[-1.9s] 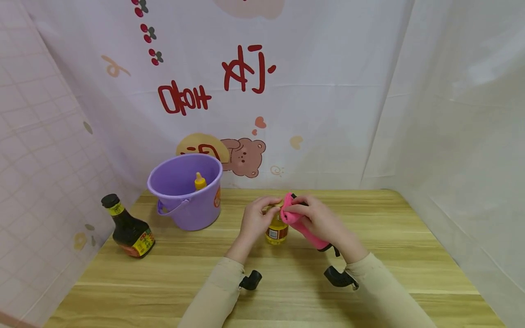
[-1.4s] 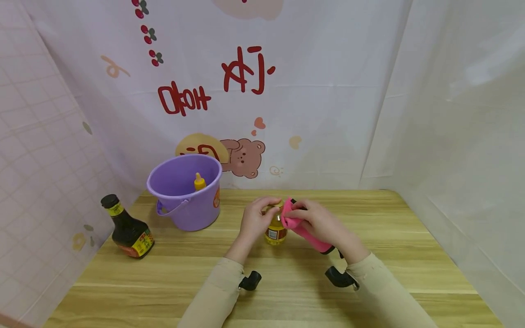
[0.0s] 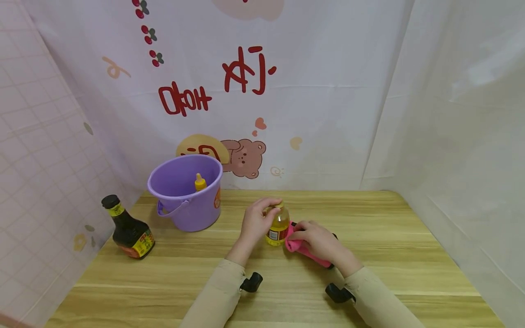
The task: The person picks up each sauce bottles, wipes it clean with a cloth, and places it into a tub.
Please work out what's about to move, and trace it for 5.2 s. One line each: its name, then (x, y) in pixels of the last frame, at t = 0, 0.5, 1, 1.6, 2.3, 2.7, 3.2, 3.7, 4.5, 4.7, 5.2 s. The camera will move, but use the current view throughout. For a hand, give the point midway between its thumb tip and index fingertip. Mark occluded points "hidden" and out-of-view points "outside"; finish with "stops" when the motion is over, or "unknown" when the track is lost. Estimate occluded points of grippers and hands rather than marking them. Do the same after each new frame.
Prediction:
pink cloth: (304, 249) (308, 247) (314, 239) (317, 237) (308, 222) (303, 222) (307, 232) (305, 242) (309, 229) (306, 221) (302, 224)
right hand: (292, 244) (296, 243) (306, 232) (312, 229) (300, 214) (294, 214) (297, 224) (295, 236) (301, 222) (298, 213) (293, 216)

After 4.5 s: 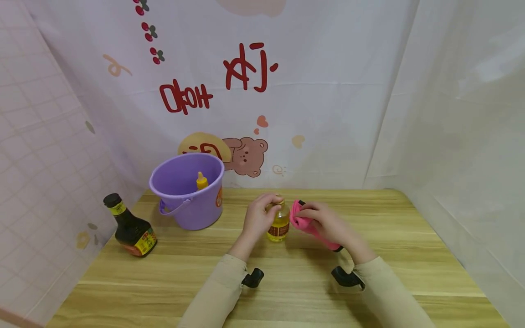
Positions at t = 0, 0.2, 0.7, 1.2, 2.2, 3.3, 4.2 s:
pink cloth: (312, 229) (308, 220) (304, 223) (306, 228) (307, 244) (313, 239) (305, 221)
right hand: (304, 221) (301, 212) (295, 215) (298, 219) (294, 242) (305, 230) (297, 213)

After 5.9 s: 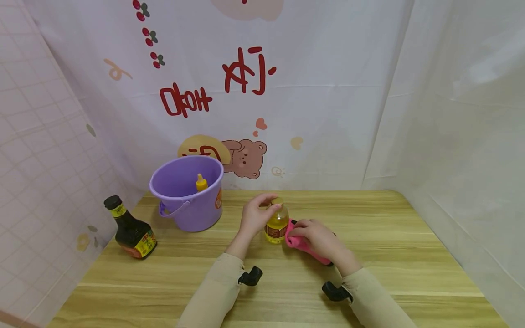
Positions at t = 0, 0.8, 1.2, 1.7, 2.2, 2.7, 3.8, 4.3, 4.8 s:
pink cloth: (305, 245) (310, 232) (304, 218) (301, 221) (303, 226) (306, 236) (310, 230) (301, 227) (304, 233)
right hand: (292, 242) (303, 222) (297, 209) (293, 213) (296, 218) (296, 228) (302, 221) (290, 220) (294, 225)

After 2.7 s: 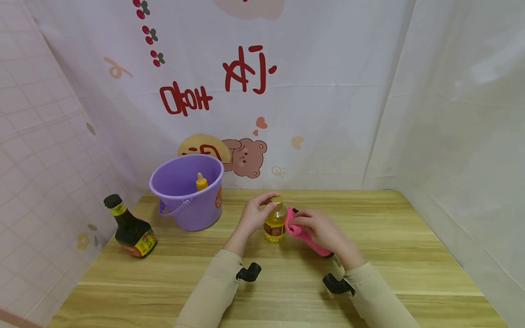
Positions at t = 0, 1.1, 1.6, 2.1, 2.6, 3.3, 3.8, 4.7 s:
pink cloth: (306, 236) (310, 229) (301, 226) (304, 233) (305, 244) (305, 245) (318, 238) (325, 236)
right hand: (297, 227) (302, 220) (290, 219) (294, 225) (291, 242) (293, 243) (309, 232) (320, 226)

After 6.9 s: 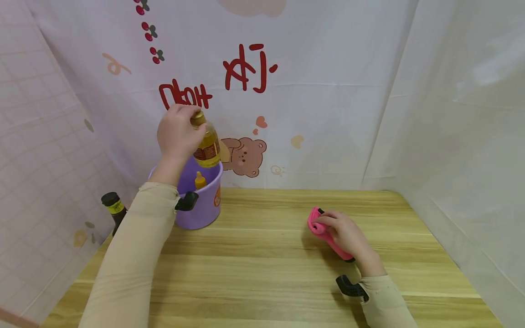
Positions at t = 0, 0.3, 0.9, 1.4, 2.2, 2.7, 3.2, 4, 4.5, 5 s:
small yellow oil bottle: (205, 144) (192, 144) (189, 161) (190, 172) (191, 178) (193, 178) (197, 179) (192, 181) stops
left hand: (200, 115) (184, 116) (180, 136) (185, 151) (189, 163) (192, 167) (195, 171) (191, 158) (189, 152) (185, 152)

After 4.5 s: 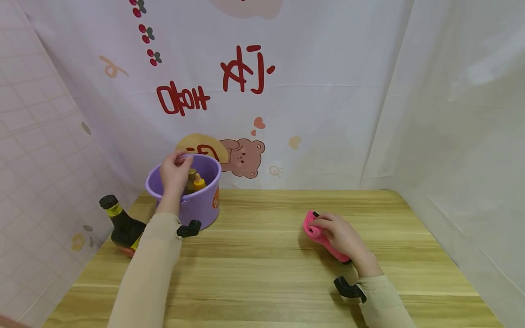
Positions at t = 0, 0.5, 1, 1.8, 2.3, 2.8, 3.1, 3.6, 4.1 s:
dark soy sauce bottle: (126, 230) (126, 230) (126, 230) (126, 230) (126, 230) (132, 228) (132, 228) (134, 228) (144, 233)
left hand: (187, 154) (183, 154) (176, 167) (119, 183) (103, 194) (106, 199) (107, 198) (111, 199) (125, 204)

